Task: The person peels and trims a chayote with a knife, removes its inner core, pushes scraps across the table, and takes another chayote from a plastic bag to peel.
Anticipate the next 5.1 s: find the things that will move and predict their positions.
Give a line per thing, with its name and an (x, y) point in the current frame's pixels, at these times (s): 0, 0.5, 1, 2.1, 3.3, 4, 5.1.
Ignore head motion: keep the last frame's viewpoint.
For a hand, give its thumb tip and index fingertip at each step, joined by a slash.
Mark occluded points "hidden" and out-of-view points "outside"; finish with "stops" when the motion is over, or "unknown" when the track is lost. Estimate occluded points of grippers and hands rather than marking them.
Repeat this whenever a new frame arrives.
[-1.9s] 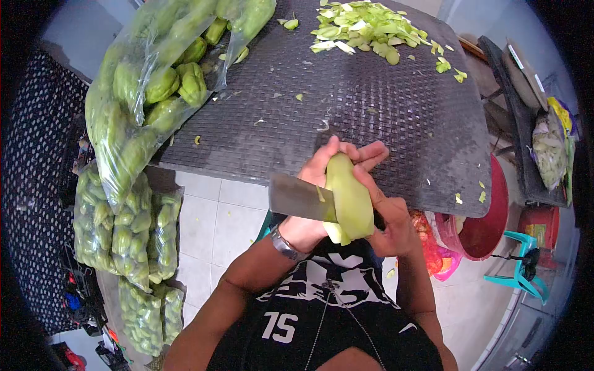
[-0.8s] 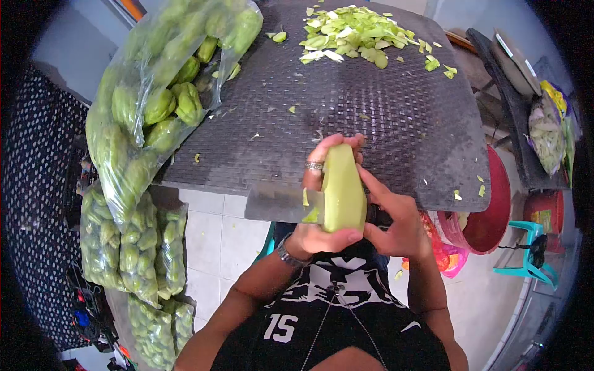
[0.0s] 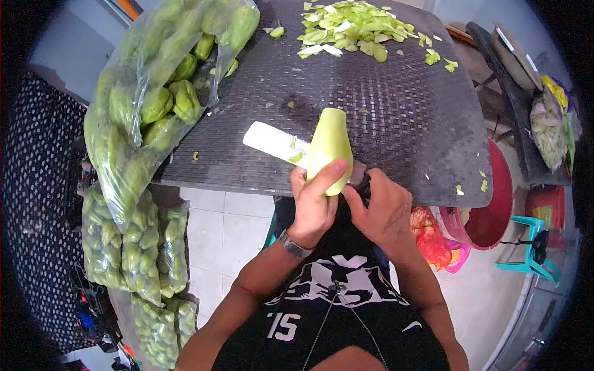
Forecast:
large kitchen knife: (304, 154) (305, 165) (302, 159) (426, 85) (393, 110) (357, 153) (353, 186)
peeled chayote half: (329, 154) (335, 160) (330, 158) (290, 152) (335, 156) (298, 140) (303, 134)
peeled chayote half: (329, 150) (336, 157) (331, 155) (291, 145) (292, 94) stops
left hand: (343, 165)/(340, 148) (349, 185)/(346, 147) (349, 178)/(341, 142) (304, 161)/(309, 151) (325, 147)/(323, 134) (265, 113)/(307, 113) (272, 102)/(318, 117)
right hand: (343, 193)/(369, 188) (360, 200)/(389, 189) (353, 193)/(382, 186) (440, 118)/(462, 132) (359, 153)/(361, 143) (374, 182)/(370, 153) (371, 220)/(373, 185)

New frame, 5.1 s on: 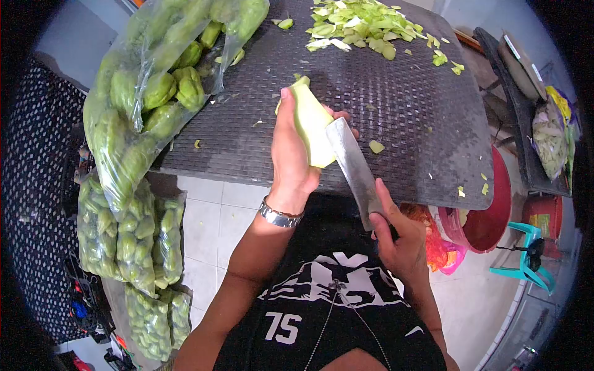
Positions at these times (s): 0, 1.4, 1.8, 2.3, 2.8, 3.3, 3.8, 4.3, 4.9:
large kitchen knife: (359, 181) (381, 183) (352, 182) (335, 181) (342, 178) (345, 161) (424, 136) (419, 161) (421, 156)
peeled chayote half: (312, 125) (307, 117) (297, 110) (295, 110) (298, 116) (304, 127) (306, 118) (456, 78) hidden
peeled chayote half: (308, 86) (308, 86) (308, 86) (308, 86) (308, 86) (308, 86) (308, 86) (308, 86) (312, 102)
small white chayote core: hidden hidden hidden hidden hidden (328, 119) hidden hidden (442, 100)
left hand: (282, 91)/(328, 109) (269, 94)/(315, 93) (258, 85)/(302, 74) (245, 90)/(290, 82) (249, 97)/(298, 89) (265, 109)/(300, 91) (290, 98)/(308, 95) (456, 79)/(456, 80) (323, 89)/(297, 75)
right hand: (375, 217)/(379, 181) (383, 226)/(389, 190) (372, 229)/(370, 191) (360, 227)/(364, 189) (363, 221)/(368, 185) (362, 202)/(363, 170) (430, 153)/(410, 149) (422, 179)/(404, 176) (417, 178)/(403, 173)

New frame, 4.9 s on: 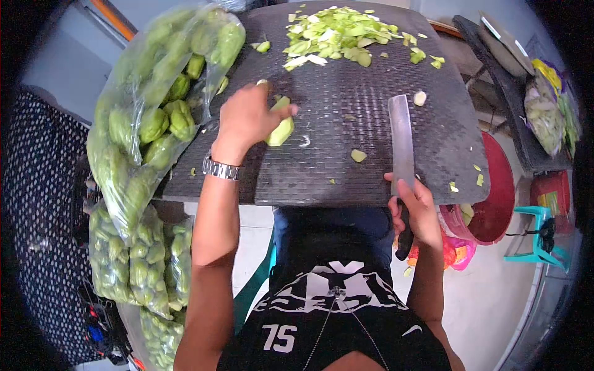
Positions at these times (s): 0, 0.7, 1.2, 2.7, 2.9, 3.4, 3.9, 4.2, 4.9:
large kitchen knife: (403, 158) (396, 157) (356, 168) (348, 183) (347, 179) (335, 179) (336, 166) (332, 160) (327, 161)
peeled chayote half: (280, 125) (322, 109) (292, 114) (306, 125) (308, 127) (296, 119) (288, 115) (298, 117) (289, 121)
left hand: (297, 109)/(272, 98) (308, 121)/(319, 94) (278, 94)/(306, 85) (287, 97)/(322, 104) (286, 101)/(322, 104) (273, 100)/(299, 89) (260, 100)/(286, 84) (269, 102)/(295, 86) (257, 108)/(279, 93)
right hand: (400, 181)/(387, 178) (390, 186)/(380, 183) (369, 201)/(364, 182) (359, 215)/(360, 175) (358, 213)/(360, 172) (382, 226)/(357, 186) (381, 219)/(358, 182) (382, 217)/(352, 178) (378, 211)/(346, 174)

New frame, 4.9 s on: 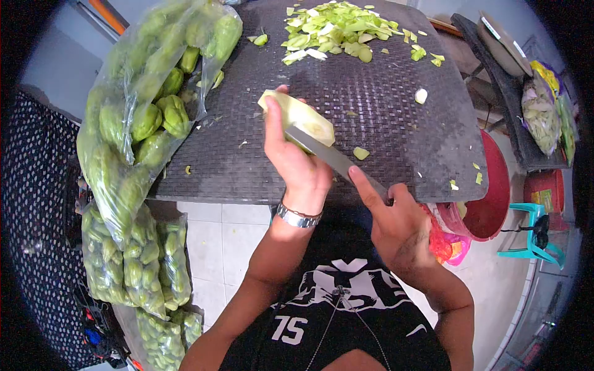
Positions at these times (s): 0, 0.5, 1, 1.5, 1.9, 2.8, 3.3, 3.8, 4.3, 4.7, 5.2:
large kitchen knife: (332, 160) (337, 161) (335, 158) (330, 148) (320, 154) (347, 194) (345, 178) (351, 181) (371, 177) (371, 159) (389, 192)
peeled chayote half: (300, 119) (290, 122) (285, 127) (292, 133) (297, 127) (283, 121) (290, 123) (300, 120) (282, 110) (274, 112) (497, 105)
oval white chayote core: hidden hidden hidden (315, 123) (326, 131) (313, 120) (316, 122) (320, 125) (329, 120) (335, 117) (335, 117)
left hand: (260, 104)/(282, 88) (252, 106)/(269, 92) (263, 103)/(271, 95) (266, 107)/(275, 109) (269, 114)/(291, 108) (247, 106)/(277, 97) (258, 104)/(289, 97) (272, 96)/(306, 94) (267, 90)/(280, 89) (255, 95)/(265, 91) (477, 59)/(493, 82)
right hand: (383, 210)/(353, 174) (382, 210)/(355, 175) (368, 202)/(357, 164) (376, 194)/(354, 155) (376, 196)/(344, 161) (369, 223)/(362, 196) (362, 209)/(359, 181) (373, 212)/(366, 185) (393, 206)/(379, 186) (390, 189)/(389, 164) (393, 190)/(390, 175)

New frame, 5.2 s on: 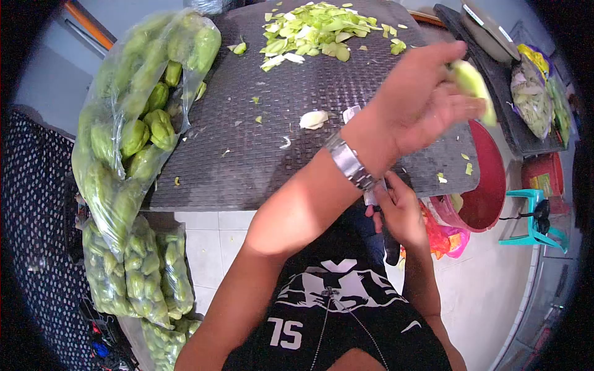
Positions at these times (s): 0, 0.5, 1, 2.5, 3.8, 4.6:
large kitchen knife: (372, 190) (368, 164) (367, 163) (322, 178) (351, 91) (348, 123)
whole green chayote: (135, 137) (135, 137) (136, 133) (290, 125) (310, 160) (270, 146)
green chayote end piece: hidden hidden hidden hidden (338, 84) (337, 55)
left hand: (446, 43)/(467, 66) (226, 74)/(234, 75) (139, 140)/(139, 118) (312, 154)/(299, 112) (329, 175)/(303, 132) (243, 128)/(281, 117)
right hand: (376, 188)/(373, 172) (372, 187)/(371, 170) (371, 189)/(371, 172) (364, 172)/(370, 156) (374, 123)/(387, 118) (365, 147)/(384, 147)

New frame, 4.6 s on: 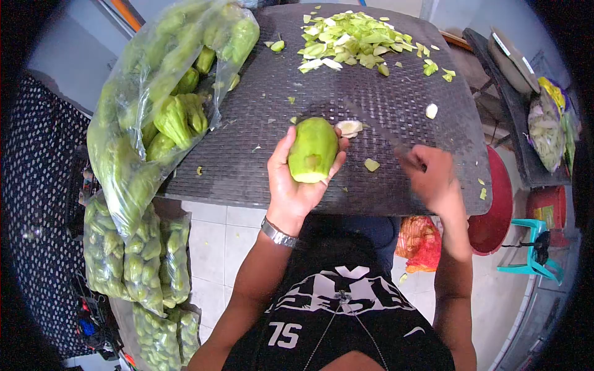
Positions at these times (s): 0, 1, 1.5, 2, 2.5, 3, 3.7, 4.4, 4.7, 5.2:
large kitchen knife: (385, 137) (346, 176) (335, 194) (372, 158) (355, 179) (335, 202) (374, 114) (338, 199) (338, 203) (330, 212)
whole green chayote: (313, 149) (342, 165) (342, 161) (340, 174) (329, 176) (339, 165) (321, 159) (351, 157) (353, 155) (349, 158)
oval chayote peel slice: hidden hidden hidden (347, 151) (348, 131) (349, 117) stops
left hand: (285, 127)/(323, 122) (317, 153)/(350, 151) (310, 149)/(356, 147) (305, 150)/(356, 155) (299, 155)/(347, 155) (352, 180)/(338, 145) (329, 184)/(334, 128) (376, 179)/(346, 127) (376, 176)/(343, 120) (369, 165)/(340, 113)
right hand: (398, 163)/(415, 165) (356, 200)/(398, 179) (346, 216)/(392, 187) (370, 181)/(407, 162) (407, 139)/(428, 156) (353, 217)/(393, 179) (396, 139)/(415, 158) (350, 217)/(389, 185) (349, 221)/(390, 188) (343, 232)/(388, 193)

